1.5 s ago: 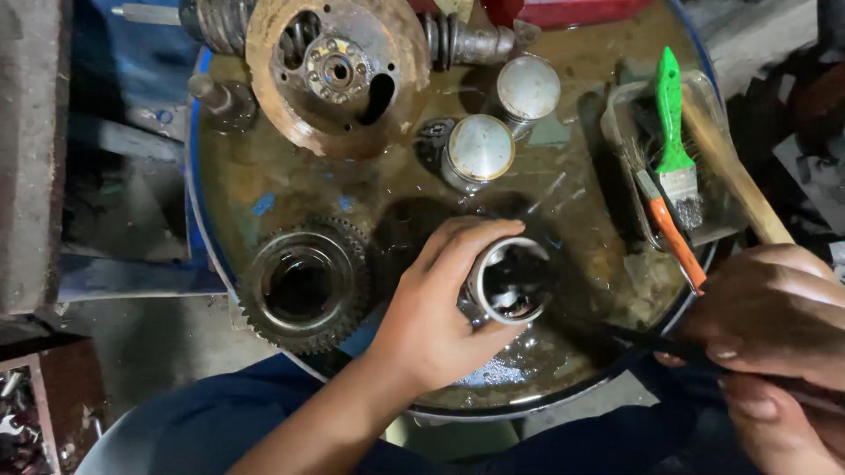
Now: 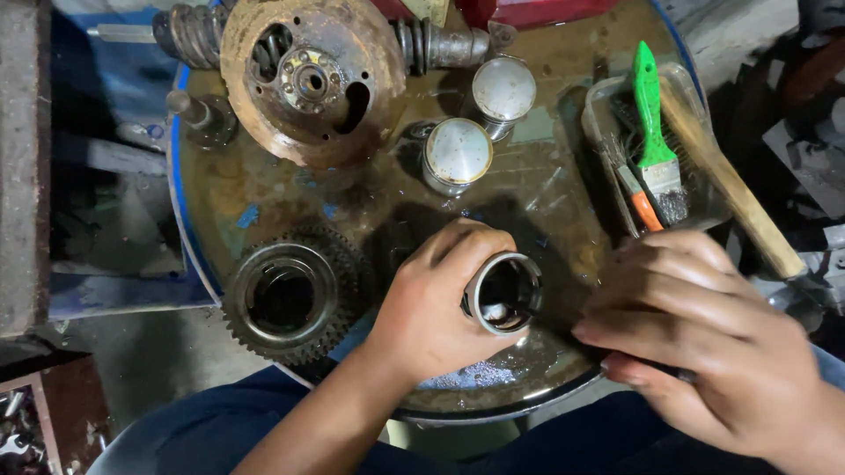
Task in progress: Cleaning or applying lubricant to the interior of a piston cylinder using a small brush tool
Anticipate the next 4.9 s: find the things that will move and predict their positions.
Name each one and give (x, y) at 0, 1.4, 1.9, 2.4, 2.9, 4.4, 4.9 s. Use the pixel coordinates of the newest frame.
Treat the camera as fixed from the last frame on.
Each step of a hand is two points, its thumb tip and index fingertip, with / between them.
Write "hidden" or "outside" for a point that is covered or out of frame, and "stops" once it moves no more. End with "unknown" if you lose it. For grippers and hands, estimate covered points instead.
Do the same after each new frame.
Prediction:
thin black cleaning brush: (621, 346) (599, 335) (601, 342) (580, 340) (611, 351) (587, 338) (596, 334)
right hand: (621, 376)/(580, 332) (618, 396)/(582, 355) (648, 407)/(605, 352) (608, 393)/(575, 357) (672, 415)/(618, 350) (624, 398)/(590, 353) (620, 370)/(584, 318)

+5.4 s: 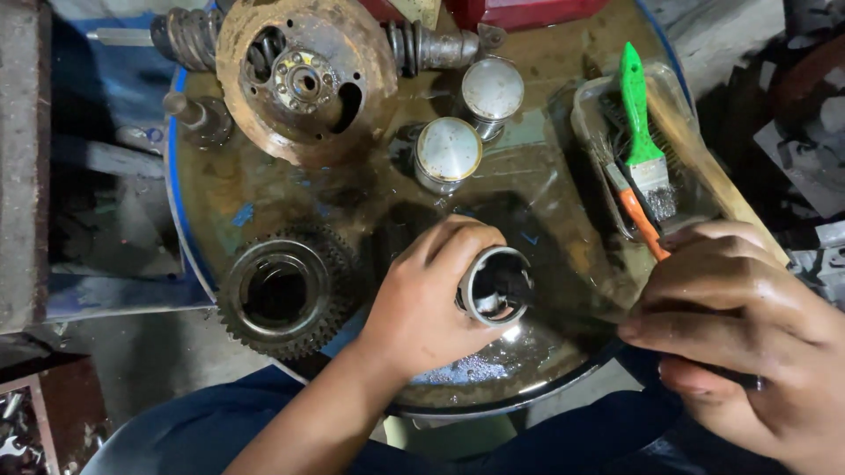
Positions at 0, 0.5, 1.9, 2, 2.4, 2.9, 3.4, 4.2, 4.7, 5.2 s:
hollow silver piston: (494, 284) (498, 282) (491, 289) (490, 290) (492, 291) (479, 276) (484, 279) (502, 306) stops
thin black cleaning brush: (614, 336) (576, 331) (665, 297) (648, 316) (657, 310) (651, 303) (634, 319) (569, 360) (555, 366) (586, 374)
left hand: (510, 304)/(501, 248) (508, 295)/(507, 238) (510, 302)/(499, 245) (517, 302)/(499, 243) (540, 322)/(505, 247) (536, 315)/(496, 243) (537, 322)/(502, 245) (527, 356)/(531, 272) (519, 349)/(524, 276) (534, 344)/(529, 280)
right hand: (682, 375)/(622, 331) (609, 368)/(571, 327) (755, 295)/(739, 303) (709, 336)/(736, 334) (841, 355)/(781, 335) outside/(780, 321) (792, 347)/(703, 327) (602, 425)/(586, 403) (567, 415)/(579, 412) (633, 443)/(598, 403)

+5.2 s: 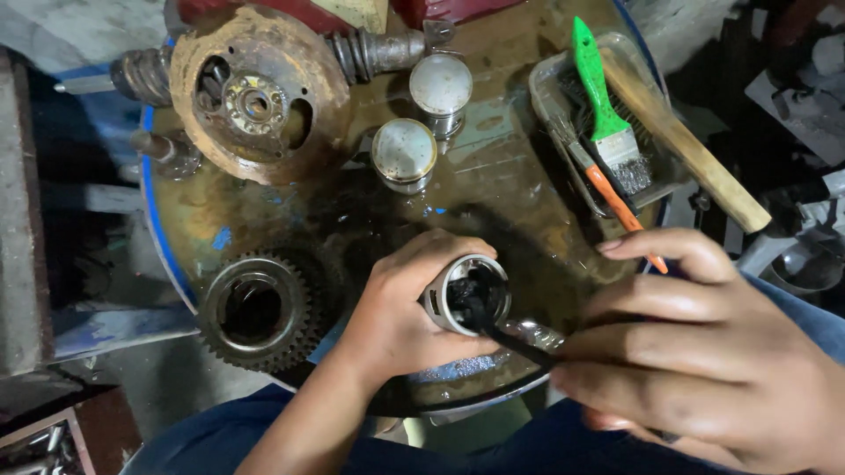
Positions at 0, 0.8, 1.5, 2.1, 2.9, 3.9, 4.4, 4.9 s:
hollow silver piston: (467, 294) (462, 280) (443, 269) (450, 270) (462, 282) stops
thin black cleaning brush: (541, 356) (668, 246) (628, 273) (616, 281) (678, 175) (625, 123) (613, 123) (606, 119)
left hand: (507, 330)/(491, 267) (507, 301)/(475, 241) (475, 267)/(463, 232) (484, 270)/(464, 233) (506, 303)/(476, 240) stops
right hand: (588, 421)/(556, 384) (839, 250)/(761, 229) (807, 286)/(711, 253) (770, 305)/(670, 272) (754, 197)/(744, 208) (641, 134)/(622, 109) (637, 143)/(616, 129) (631, 134)/(607, 115)

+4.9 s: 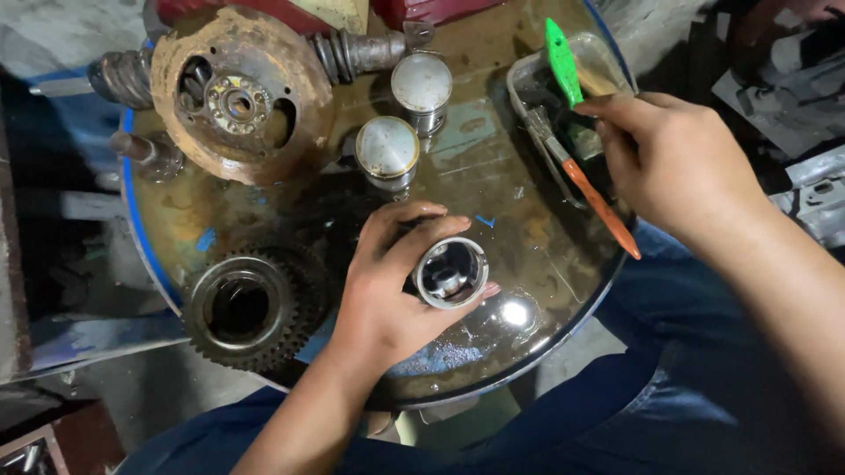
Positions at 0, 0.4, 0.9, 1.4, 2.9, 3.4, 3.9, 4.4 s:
hollow silver piston: (448, 270) (449, 268) (439, 257) (437, 255) (441, 260) (439, 261) (439, 261) (425, 245)
thin black cleaning brush: (581, 113) (594, 97) (550, 254) (534, 256) (609, 97) (573, 109) (594, 108) (567, 169)
left hand: (494, 287)/(460, 225) (491, 285)/(457, 227) (482, 276)/(447, 214) (485, 279)/(447, 215) (490, 284)/(451, 219) (487, 284)/(448, 220) (489, 284)/(449, 218) (475, 266)/(432, 212)
right hand: (605, 127)/(582, 109) (626, 105)/(601, 101) (630, 249)/(604, 232) (604, 252)/(581, 240) (669, 117)/(650, 117) (606, 131)/(578, 114) (629, 104)/(599, 107) (639, 173)/(604, 158)

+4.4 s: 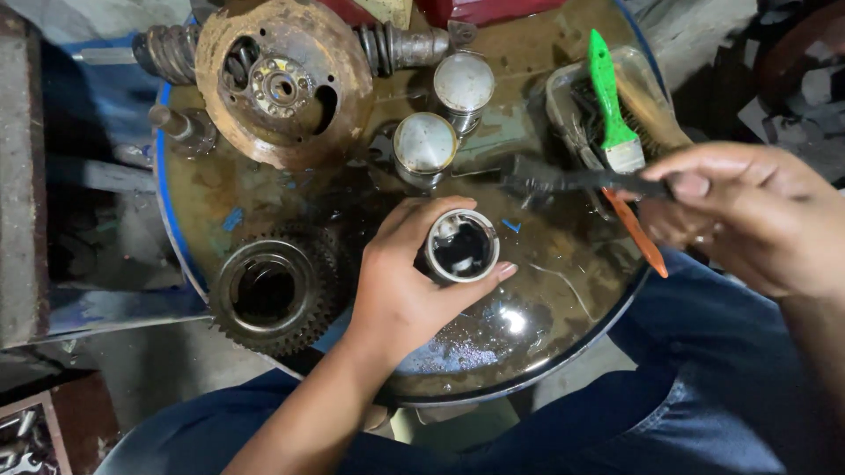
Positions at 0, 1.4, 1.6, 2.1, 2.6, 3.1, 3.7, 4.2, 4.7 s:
hollow silver piston: (459, 245) (467, 252) (471, 257) (477, 264) (478, 268) (478, 263) (489, 277) stops
thin black cleaning brush: (607, 182) (576, 239) (580, 249) (564, 282) (561, 285) (553, 263) (561, 267) (561, 260) (567, 266)
left hand: (507, 271)/(470, 213) (504, 270)/(476, 212) (508, 273)/(483, 214) (509, 290)/(490, 223) (519, 292)/(493, 230) (522, 293)/(493, 226) (528, 312)/(501, 238) (523, 301)/(496, 235) (517, 291)/(495, 233)
right hand: (681, 193)/(647, 175) (634, 244)/(607, 234) (628, 262)/(598, 240) (592, 290)/(532, 273) (590, 290)/(541, 281) (582, 260)/(543, 262) (594, 245)/(554, 260) (588, 248)/(553, 254) (592, 254)/(554, 262)

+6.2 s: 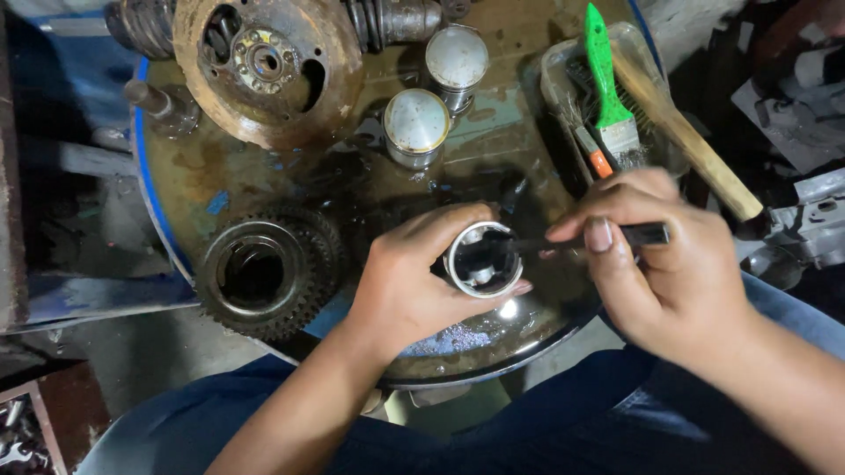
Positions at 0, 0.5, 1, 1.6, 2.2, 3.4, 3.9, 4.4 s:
hollow silver piston: (482, 259) (478, 257) (474, 254) (472, 252) (481, 257) (462, 246) (465, 243) (470, 247)
thin black cleaning brush: (568, 239) (550, 249) (540, 236) (541, 258) (566, 247) (536, 248) (540, 235) (552, 250)
left hand: (522, 289)/(492, 220) (508, 276)/(486, 215) (510, 274)/(485, 221) (495, 270)/(477, 211) (506, 267)/(485, 219) (493, 253)/(466, 210) (501, 252)/(472, 212) (488, 258)/(475, 210)
right hand: (593, 222)/(554, 235) (574, 235)/(542, 238) (567, 222)/(537, 229) (552, 250)/(522, 248) (585, 233)/(551, 238) (554, 233)/(516, 237) (560, 225)/(527, 228) (551, 256)/(519, 251)

